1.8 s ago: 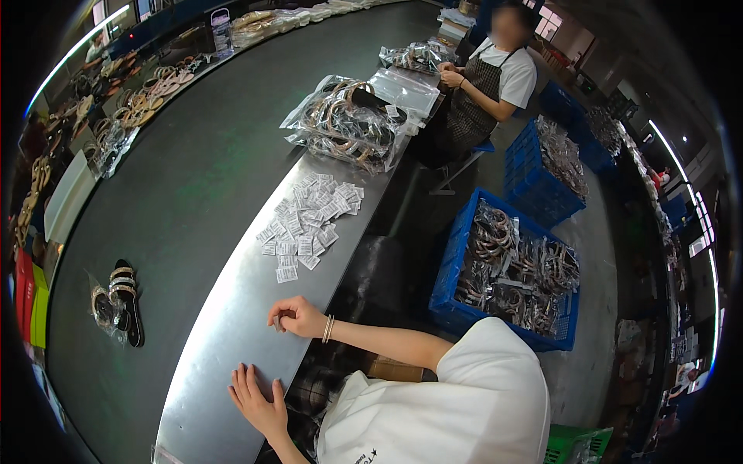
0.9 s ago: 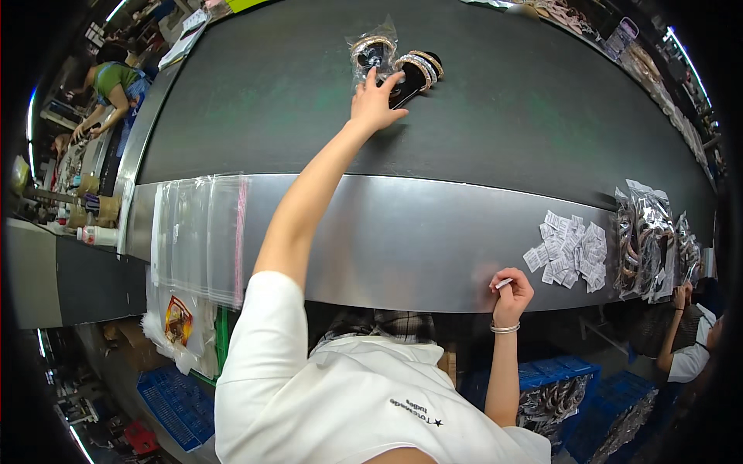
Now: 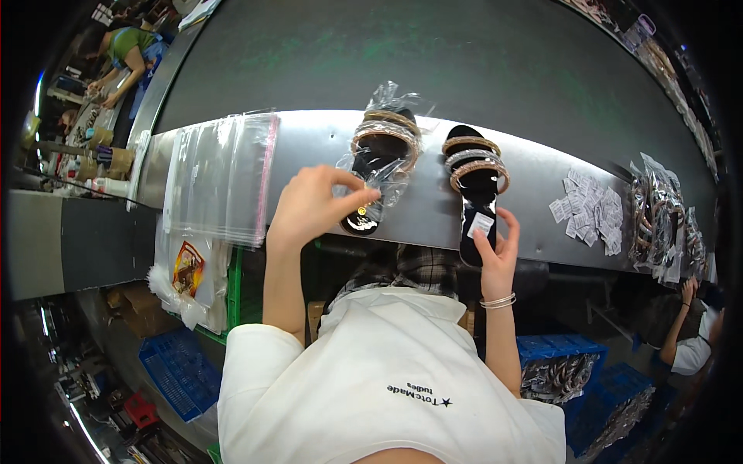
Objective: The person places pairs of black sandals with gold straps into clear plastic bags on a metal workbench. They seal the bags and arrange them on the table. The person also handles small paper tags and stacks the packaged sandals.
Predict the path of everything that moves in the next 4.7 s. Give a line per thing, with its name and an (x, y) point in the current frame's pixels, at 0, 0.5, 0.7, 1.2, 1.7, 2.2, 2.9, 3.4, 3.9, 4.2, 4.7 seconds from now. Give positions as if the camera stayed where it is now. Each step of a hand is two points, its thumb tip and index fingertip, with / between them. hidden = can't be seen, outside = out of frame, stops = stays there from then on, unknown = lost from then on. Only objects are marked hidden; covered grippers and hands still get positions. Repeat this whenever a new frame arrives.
black sandal with gold straps: (476, 191) (451, 158) (384, 132) (295, 156) (288, 147) (292, 158) (307, 167) (320, 171) (511, 115) (529, 99) (447, 154)
black sandal in plastic sleeve: (378, 166) (388, 176) (349, 153) (292, 198) (259, 187) (280, 203) (292, 208) (287, 199) (472, 103) (472, 115) (395, 169)
small white paper tag: (481, 225) (452, 194) (391, 174) (325, 172) (321, 163) (325, 168) (334, 176) (327, 185) (438, 162) (520, 151) hidden
clear plastic bag: (223, 177) (223, 177) (223, 177) (211, 187) (202, 195) (211, 193) (217, 183) (268, 167) (487, 77) (494, 93) (416, 151)
left hand: (373, 196)/(360, 190) (379, 156)/(369, 125) (352, 140)/(331, 122) (229, 163)/(227, 160) (226, 167)/(224, 166) (229, 165)/(231, 163) (250, 172)/(246, 164) (249, 149)/(258, 142) (446, 199)/(454, 182) (443, 241)/(458, 214) (409, 227)/(410, 203)
right hand: (478, 231)/(490, 214) (447, 202)/(447, 194) (388, 183)/(399, 167) (325, 182)/(348, 166) (315, 178)/(323, 171) (327, 175)/(337, 168) (331, 186)/(346, 169) (328, 199)/(339, 181) (488, 169)/(491, 166) (515, 157)/(513, 149) (430, 193)/(468, 158)

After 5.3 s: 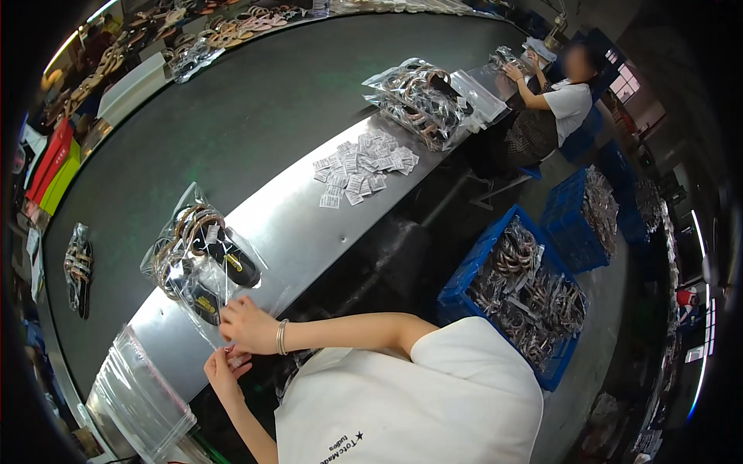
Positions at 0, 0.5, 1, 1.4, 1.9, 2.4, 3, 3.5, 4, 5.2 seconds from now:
black sandal with gold straps: (224, 249) (224, 249) (224, 249) (224, 249) (224, 249) (224, 249) (255, 300) (307, 121) (446, 93) hidden
black sandal in plastic sleeve: (188, 284) (188, 284) (188, 284) (188, 284) (188, 284) (188, 284) (220, 339) (212, 144) (414, 91) hidden
clear plastic bag: (204, 264) (208, 270) (210, 269) (212, 272) (211, 271) (210, 279) (241, 319) (253, 126) (430, 90) hidden
black sandal with gold straps: (80, 280) (80, 280) (80, 280) (80, 280) (80, 280) (80, 280) (80, 280) (80, 280) (80, 280) (118, 248)
left hand: (219, 347)/(230, 348) (217, 357)/(226, 353) (220, 359)/(228, 355) (221, 361)/(230, 358) (220, 363)/(229, 359) (216, 378)/(214, 369) (244, 389)/(234, 379) (210, 288)/(180, 248) (183, 316)/(174, 297) (124, 274)/(108, 278)
right hand: (235, 348)/(233, 336) (268, 370)/(264, 358) (238, 368)/(237, 360) (255, 363)/(257, 350) (236, 369)/(235, 363) (434, 297)/(431, 299) (303, 319)/(304, 319) (322, 181)/(327, 175) (418, 77)/(417, 77) (347, 201)/(349, 190)

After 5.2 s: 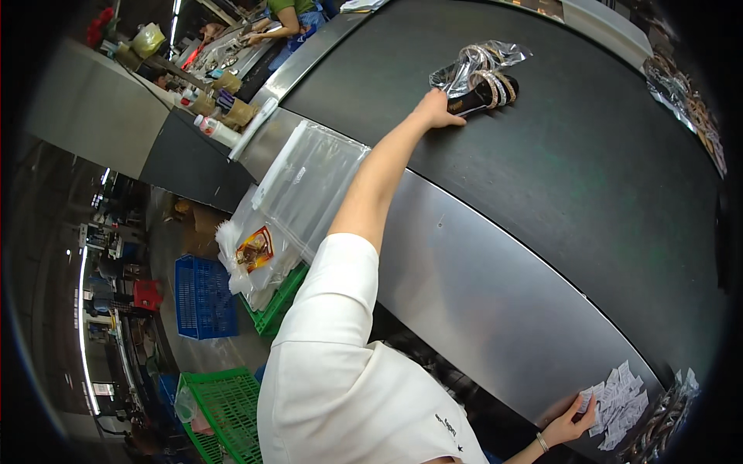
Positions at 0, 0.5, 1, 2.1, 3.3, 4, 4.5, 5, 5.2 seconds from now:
black sandal with gold straps: (479, 96) (545, 288) (555, 330) (492, 375) (308, 292) (401, 406) (477, 344) (471, 359) (471, 359)
black sandal in plastic sleeve: (474, 66) (474, 66) (496, 72) (440, 292) (305, 291) (415, 291) (443, 290) (417, 331) (417, 331)
small white paper tag: (585, 401) (539, 377) (511, 368) (494, 375) (356, 284) (446, 365) (458, 387) stops
clear plastic bag: (308, 186) (308, 186) (308, 186) (308, 186) (299, 205) (487, 241) (489, 265) (491, 276) (484, 285)
left hand: (461, 123)/(443, 99) (525, 294)/(489, 293) (471, 126)/(468, 96) (462, 249)/(460, 219) (362, 225)/(374, 212) (426, 348)/(457, 318) (457, 304)/(466, 293) (417, 298)/(425, 307) (420, 321)/(426, 328)
right hand: (584, 399)/(595, 397) (551, 363)/(543, 355) (511, 363)/(515, 363) (517, 344)/(508, 341) (379, 263)/(390, 254) (497, 292)/(504, 278) (492, 304)/(531, 280) (407, 314)/(417, 313) (436, 372)/(447, 369)

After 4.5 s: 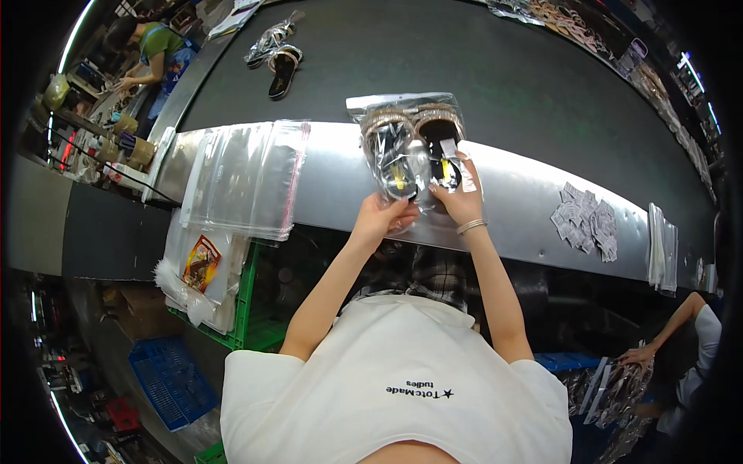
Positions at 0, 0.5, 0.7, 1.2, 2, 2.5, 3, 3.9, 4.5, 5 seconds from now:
black sandal with gold straps: (441, 145) (446, 157) (446, 157) (446, 157) (547, 209) (644, 235) stops
black sandal in plastic sleeve: (392, 151) (394, 161) (394, 161) (394, 161) (533, 196) (629, 227) hidden hidden hidden hidden
small white paper tag: (449, 148) (449, 148) (449, 148) (449, 148) (601, 204) hidden hidden hidden hidden hidden
clear plastic bag: (412, 151) (418, 157) (417, 166) (414, 169) (489, 195) (631, 229) (641, 231) stops
black sandal with gold straps: (283, 72) (283, 72) (283, 72) (283, 72) (283, 72) (283, 72) (313, 69) (447, 151) stops
black sandal in plastic sleeve: (271, 41) (271, 41) (271, 41) (271, 41) (271, 41) (271, 41) (271, 41) (289, 50) (315, 67) (371, 124)
small white paper tag: hidden hidden hidden hidden hidden hidden hidden (572, 240) (568, 242) (571, 198)
left hand: (405, 202)/(406, 195) (369, 218)/(380, 223) (383, 235)/(391, 241) (373, 244)/(380, 237) (450, 255)/(447, 265) (444, 189)/(455, 175) (311, 103)/(312, 85) (304, 73)/(305, 58) (318, 57)/(317, 50) (372, 120)/(377, 93)
right hand: (432, 187)/(449, 156) (369, 234)/(377, 228) (425, 276)/(431, 268) (496, 237)/(488, 231) (535, 277)/(515, 257) (650, 266)/(656, 273) (623, 232)/(635, 228) (565, 243)/(568, 244) (570, 247)/(573, 246) (575, 205)/(573, 198)

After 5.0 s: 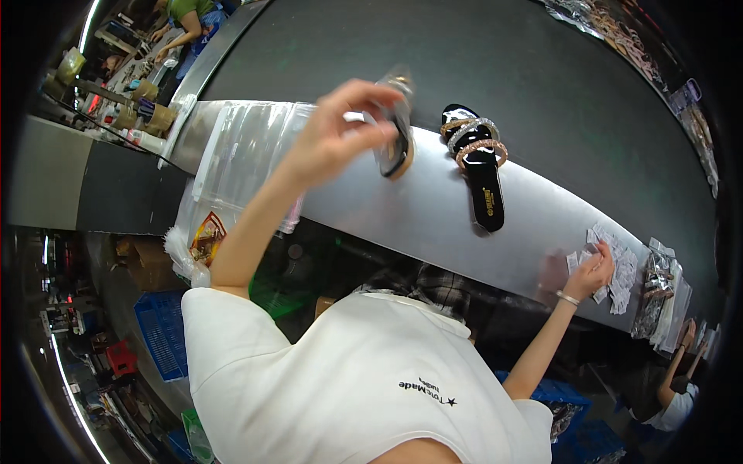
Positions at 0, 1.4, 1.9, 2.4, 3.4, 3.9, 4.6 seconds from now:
black sandal with gold straps: (478, 165) (481, 164) (478, 162) (505, 157) (499, 167) (481, 175) (490, 180)
black sandal in plastic sleeve: (394, 125) (409, 172) (409, 172) (412, 166) (397, 159) (392, 207) (392, 207)
small white paper tag: (597, 241) (491, 196) (489, 195) (499, 213) (485, 238) (484, 244) (482, 253)
left hand: (386, 134)/(399, 99) (476, 225)/(472, 217) (485, 348)/(496, 341) (410, 166)/(387, 123) (394, 151)/(355, 109) (448, 193)/(437, 115) (459, 224)/(460, 126)
right hand: (599, 250)/(599, 242) (473, 202)/(505, 181) (471, 204)/(501, 185) (484, 202)/(512, 200) (458, 223)/(490, 201) (468, 222)/(497, 223) (455, 233)/(491, 215)

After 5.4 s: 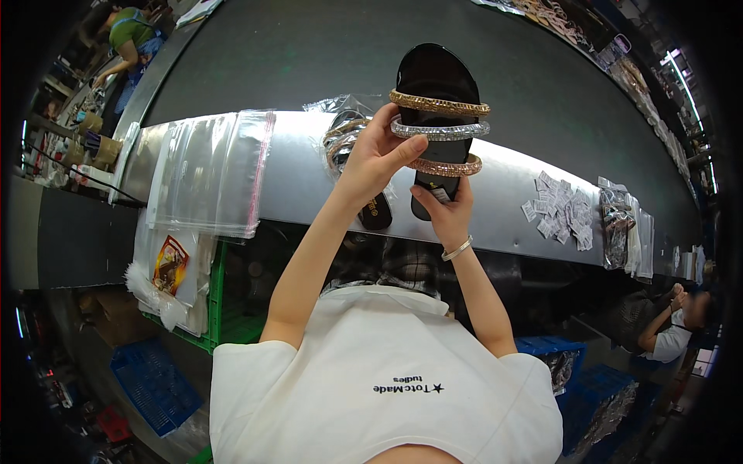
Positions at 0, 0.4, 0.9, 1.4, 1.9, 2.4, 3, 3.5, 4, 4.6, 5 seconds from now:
black sandal with gold straps: (439, 130) (450, 137) (447, 138) (439, 149) (446, 139) (466, 130) (459, 129) (446, 132) (475, 127) (485, 112) (460, 117)
black sandal in plastic sleeve: (358, 162) (358, 162) (333, 153) (346, 134) (373, 116) (364, 121) (369, 122) (366, 128) (360, 154) stops
small white paper tag: (440, 195) (451, 193) (447, 197) (427, 215) (421, 205) (448, 192) (444, 191) (437, 192) (459, 189) hidden hidden
left hand: (422, 137)/(416, 106) (361, 168)/(329, 118) (339, 148)/(312, 123) (360, 151)/(307, 112) (350, 125)/(355, 111) (359, 129)/(337, 106) (372, 153)/(331, 104) (359, 147)/(328, 112) (366, 161)/(348, 120) (434, 150)/(459, 133) (426, 120)/(450, 87)
right hand: (414, 189)/(437, 163) (427, 185)/(446, 171) (425, 189)/(444, 172) (405, 211)/(422, 179) (399, 194)/(421, 175) (424, 181)/(441, 165) (424, 179)/(440, 163) (417, 182)/(434, 165) (438, 176)/(456, 164) (444, 169)/(471, 149) (430, 171)/(456, 152)

